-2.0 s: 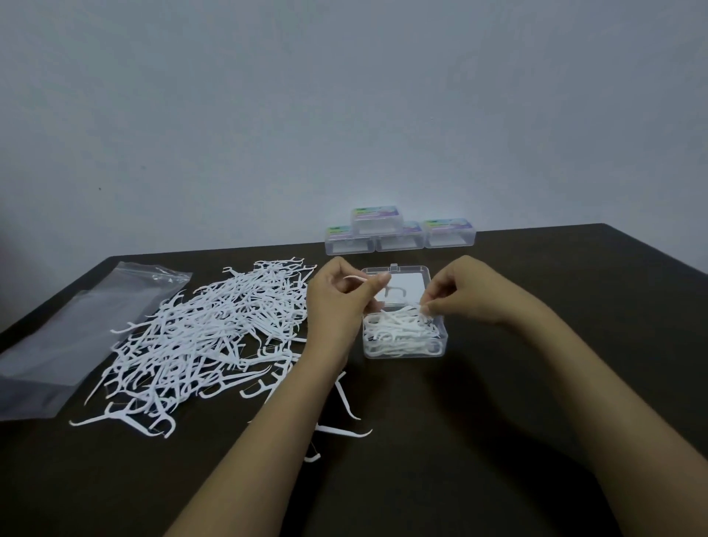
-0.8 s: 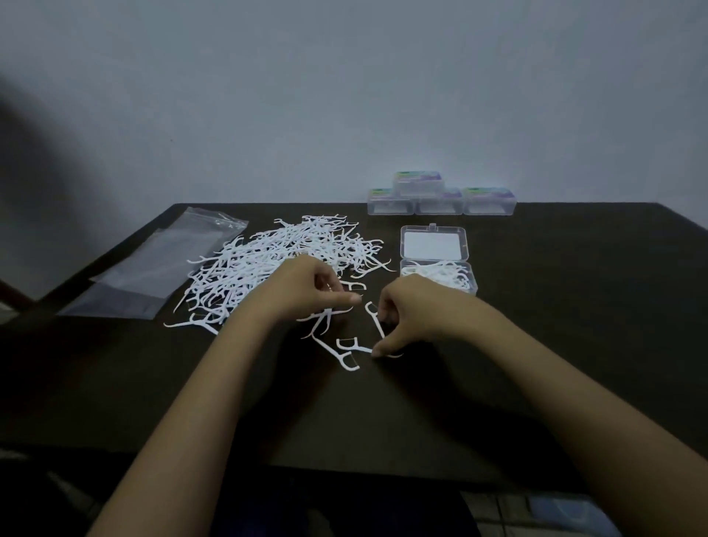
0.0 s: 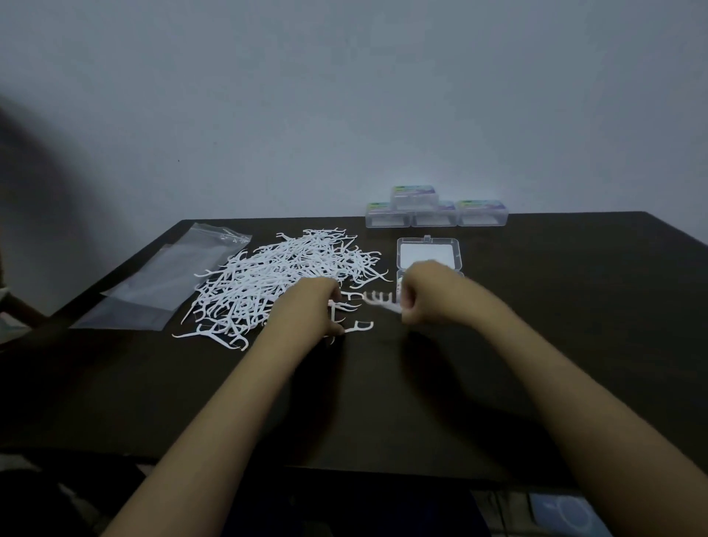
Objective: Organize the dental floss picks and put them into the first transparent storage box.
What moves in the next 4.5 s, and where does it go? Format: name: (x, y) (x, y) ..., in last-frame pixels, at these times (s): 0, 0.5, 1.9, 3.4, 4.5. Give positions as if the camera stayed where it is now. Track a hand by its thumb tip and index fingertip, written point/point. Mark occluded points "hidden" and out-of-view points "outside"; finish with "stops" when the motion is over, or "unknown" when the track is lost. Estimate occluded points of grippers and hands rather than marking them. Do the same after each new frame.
pair of white floss picks: (382, 301) (432, 283) hidden hidden hidden
white floss pick: (354, 328) (370, 312) (378, 327) stops
left hand: (341, 329)/(337, 300) (354, 314)/(357, 303) (358, 296)/(361, 292) (427, 289)/(420, 280) (415, 290)/(420, 286)
right hand: (406, 310)/(411, 315) (449, 290)/(445, 288) (436, 298)/(428, 298) (458, 297)/(450, 293) (447, 268)/(446, 260)

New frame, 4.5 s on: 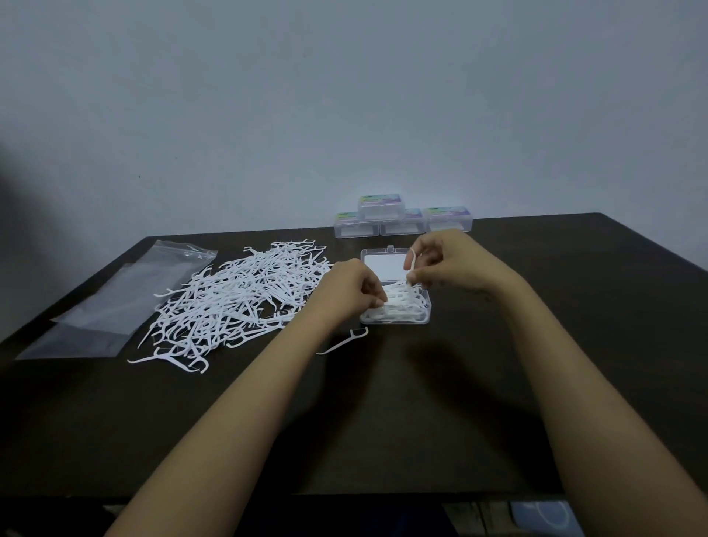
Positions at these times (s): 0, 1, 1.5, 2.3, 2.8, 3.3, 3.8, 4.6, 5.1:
white floss pick: hidden hidden hidden hidden hidden (306, 317) (296, 319) (381, 273) hidden
left hand: (380, 301)/(385, 297) (371, 301)/(380, 298) (358, 319)/(344, 303) (341, 335)/(338, 338) (404, 279)/(400, 276) (289, 290)/(282, 285) (262, 314)/(268, 311) (259, 297)/(275, 289) (288, 266)/(294, 261)
right hand: (408, 278)/(407, 270) (395, 309)/(395, 306) (373, 280)/(367, 266) (418, 243)/(414, 259) (421, 256)/(413, 239) (335, 278)/(333, 268) (307, 310)/(315, 308) (390, 277)/(386, 278) (329, 294)/(331, 283)

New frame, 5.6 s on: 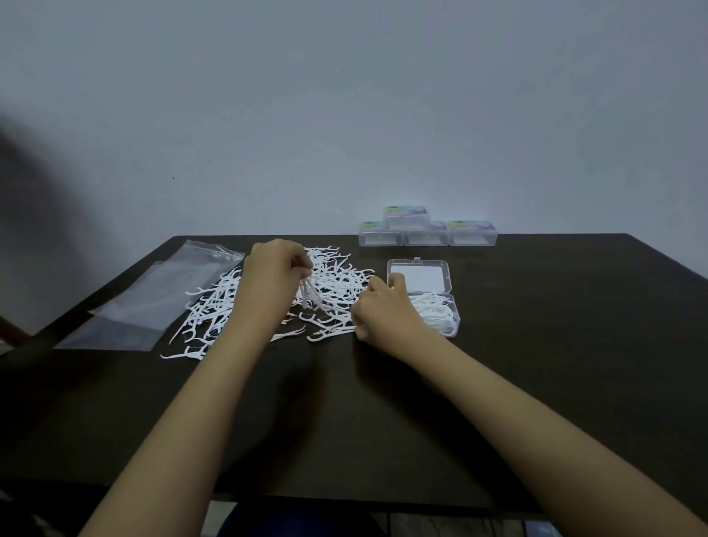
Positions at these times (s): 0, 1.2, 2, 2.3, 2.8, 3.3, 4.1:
small bunch of white floss picks: (309, 290) (348, 247) (392, 253) (399, 256) (417, 258) (396, 240) (388, 234)
white floss pick: hidden (388, 278) (458, 304) (488, 320) (491, 326) (462, 276) (416, 311)
left hand: (301, 266)/(308, 265) (329, 245)/(326, 238) (373, 253)/(369, 246) (384, 260)/(380, 251) (400, 262)/(395, 257) (378, 244)/(373, 240) (371, 238)/(363, 235)
right hand: (365, 332)/(363, 326) (390, 294)/(394, 299) (425, 286)/(430, 284) (436, 265)/(441, 274) (473, 321)/(472, 320) (455, 269)/(456, 266) (412, 310)/(418, 308)

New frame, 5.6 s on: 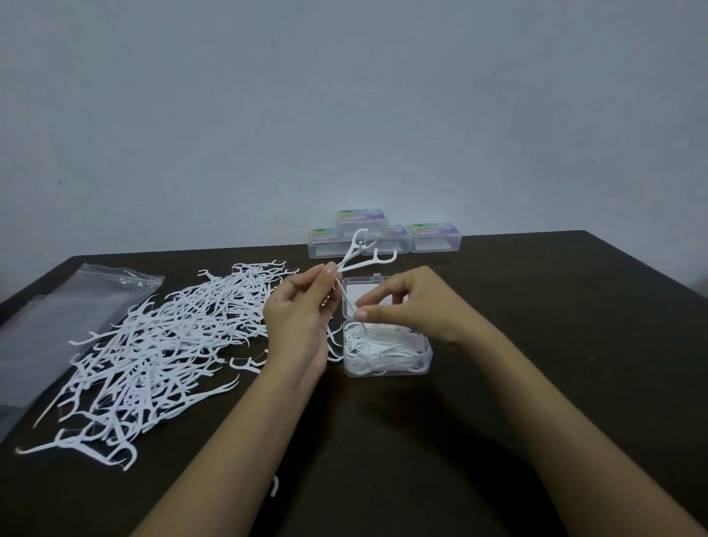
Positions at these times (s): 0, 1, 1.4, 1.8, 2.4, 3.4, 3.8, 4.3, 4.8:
small bunch of white floss picks: (356, 259) (385, 289) (388, 317) (385, 321) hidden hidden hidden hidden hidden
left hand: (335, 267)/(326, 267) (366, 293)/(356, 290) (369, 320)/(375, 309) (390, 345)/(383, 311) (388, 335)/(385, 321) (375, 321)/(369, 325) (346, 296)/(337, 288) (370, 341)/(354, 303) (371, 343)/(351, 310)
right hand: (350, 314)/(351, 308) (402, 297)/(400, 291) (411, 290)/(410, 298) (406, 309)/(415, 314) (430, 283)/(431, 289) (383, 304)/(393, 305) (398, 344)/(408, 342) (395, 346)/(412, 335) (406, 351)/(427, 335)

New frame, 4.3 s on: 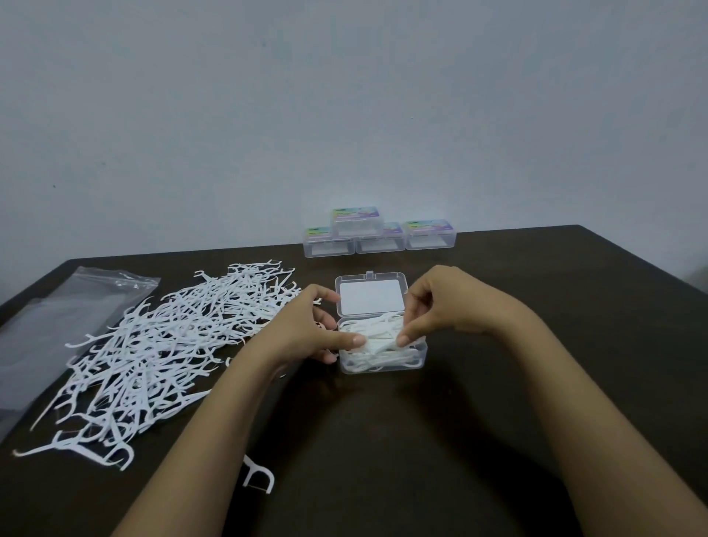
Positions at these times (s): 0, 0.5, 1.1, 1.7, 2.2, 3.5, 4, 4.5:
left hand: (365, 339)/(348, 301) (366, 341)/(345, 308) (368, 344)/(344, 304) (354, 310)/(349, 311) (365, 343)/(351, 302) (368, 351)/(355, 321) (366, 353)/(357, 329) (362, 327)/(362, 320)
right hand: (389, 343)/(406, 332) (401, 348)/(421, 332) (396, 332)/(426, 336) (410, 312)/(405, 313) (421, 336)/(401, 309) (400, 331)/(391, 306) (400, 336)/(391, 306) (389, 319)/(380, 302)

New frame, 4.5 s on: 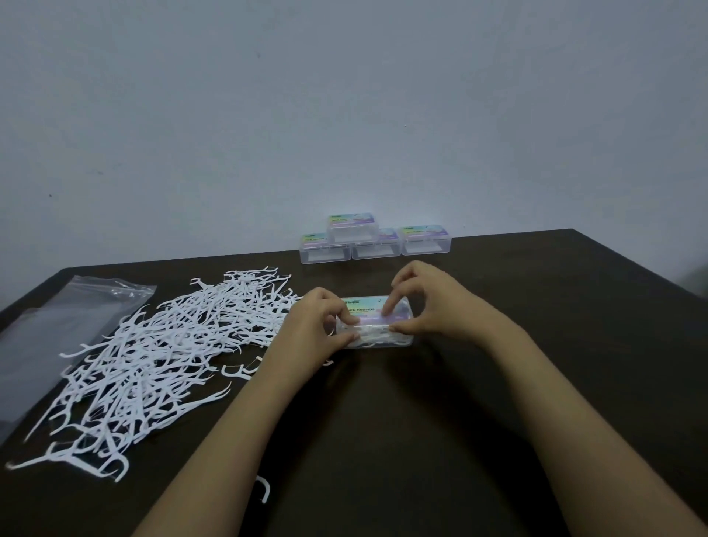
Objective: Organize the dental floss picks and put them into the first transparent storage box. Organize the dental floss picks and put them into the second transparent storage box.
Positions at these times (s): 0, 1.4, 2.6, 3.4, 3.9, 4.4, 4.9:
clear plastic storage box: (373, 322) (436, 263) (438, 254) stops
clear plastic storage box: (353, 228) (353, 228) (384, 275) (389, 327) (376, 343) (369, 355) (381, 349)
left hand: (358, 333)/(357, 326) (362, 256)/(360, 227) (388, 291)/(383, 258) (360, 341)/(353, 282) (354, 354)/(336, 297) (380, 369)/(334, 304) (383, 394)/(333, 310)
right hand: (385, 325)/(376, 308) (461, 268)/(445, 259) (416, 281)/(416, 261) (389, 343)/(366, 324) (382, 358)/(351, 340) (399, 346)/(373, 335) (397, 344)/(405, 319)

